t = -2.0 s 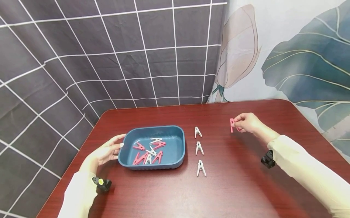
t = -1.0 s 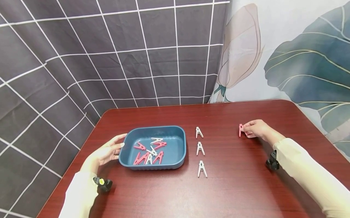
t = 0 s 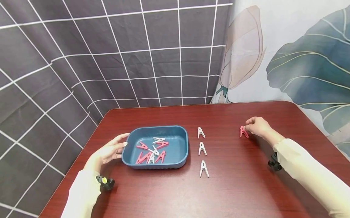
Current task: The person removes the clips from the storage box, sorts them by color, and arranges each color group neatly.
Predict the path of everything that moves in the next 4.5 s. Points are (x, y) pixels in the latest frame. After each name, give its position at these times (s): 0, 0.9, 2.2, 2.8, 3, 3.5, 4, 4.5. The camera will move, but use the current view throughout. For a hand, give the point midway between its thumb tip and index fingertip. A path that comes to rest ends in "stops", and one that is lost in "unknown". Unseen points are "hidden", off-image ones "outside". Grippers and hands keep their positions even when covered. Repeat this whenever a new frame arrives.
right hand: (248, 126) (216, 126) (173, 149) (166, 155) (165, 156) stops

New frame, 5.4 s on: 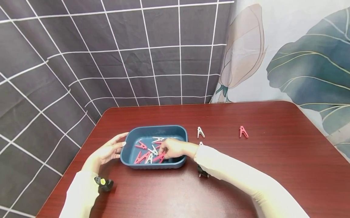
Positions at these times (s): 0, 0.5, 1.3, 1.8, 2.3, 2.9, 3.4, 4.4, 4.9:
pink clothes clip: (160, 157) (159, 155) (161, 146) (169, 142) (181, 136) (208, 132) (226, 132) (249, 145) (250, 145)
right hand: (165, 158) (163, 157) (162, 145) (169, 140) (184, 134) (210, 130) (227, 129) (251, 143) (252, 144)

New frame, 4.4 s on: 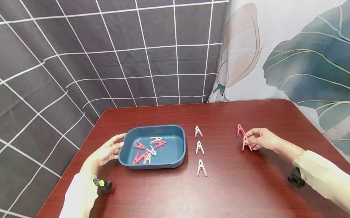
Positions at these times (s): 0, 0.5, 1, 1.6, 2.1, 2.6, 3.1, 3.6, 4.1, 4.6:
right hand: (248, 141) (249, 142) (249, 144) (249, 145) (249, 142) (235, 127) (218, 120) (196, 124) (181, 133) (169, 139)

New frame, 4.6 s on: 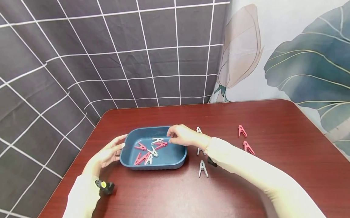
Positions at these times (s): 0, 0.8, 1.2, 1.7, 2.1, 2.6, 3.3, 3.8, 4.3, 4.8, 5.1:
pink clothes clip: (161, 145) (161, 145) (161, 145) (160, 144) (160, 145) (160, 144) (162, 141) (163, 138) (168, 136) (178, 138) (186, 141)
right hand: (171, 140) (164, 143) (164, 145) (166, 146) (167, 145) (164, 145) (162, 142) (164, 137) (170, 132) (180, 132) (188, 135)

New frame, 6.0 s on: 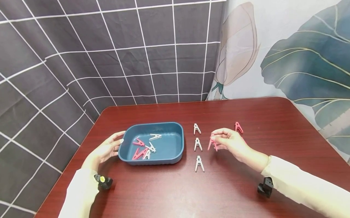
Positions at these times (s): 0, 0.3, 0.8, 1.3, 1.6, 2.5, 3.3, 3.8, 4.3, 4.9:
pink clothes clip: (212, 143) (223, 144) (238, 150) (248, 157) (251, 160) (249, 162) (246, 157) stops
right hand: (214, 138) (224, 139) (239, 145) (249, 151) (251, 155) (253, 157) (229, 141) (208, 139) (185, 140) (164, 141)

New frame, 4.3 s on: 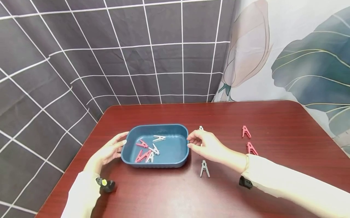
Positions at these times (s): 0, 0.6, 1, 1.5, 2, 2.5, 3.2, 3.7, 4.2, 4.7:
white clothes clip: (155, 150) (155, 150) (155, 150) (155, 150) (154, 148) (154, 148) (153, 146) (152, 146) (155, 146) (159, 142)
right hand: (191, 145) (168, 144) (159, 147) (157, 147) (161, 152) (162, 151) (161, 150) (157, 147) (158, 146) (161, 141)

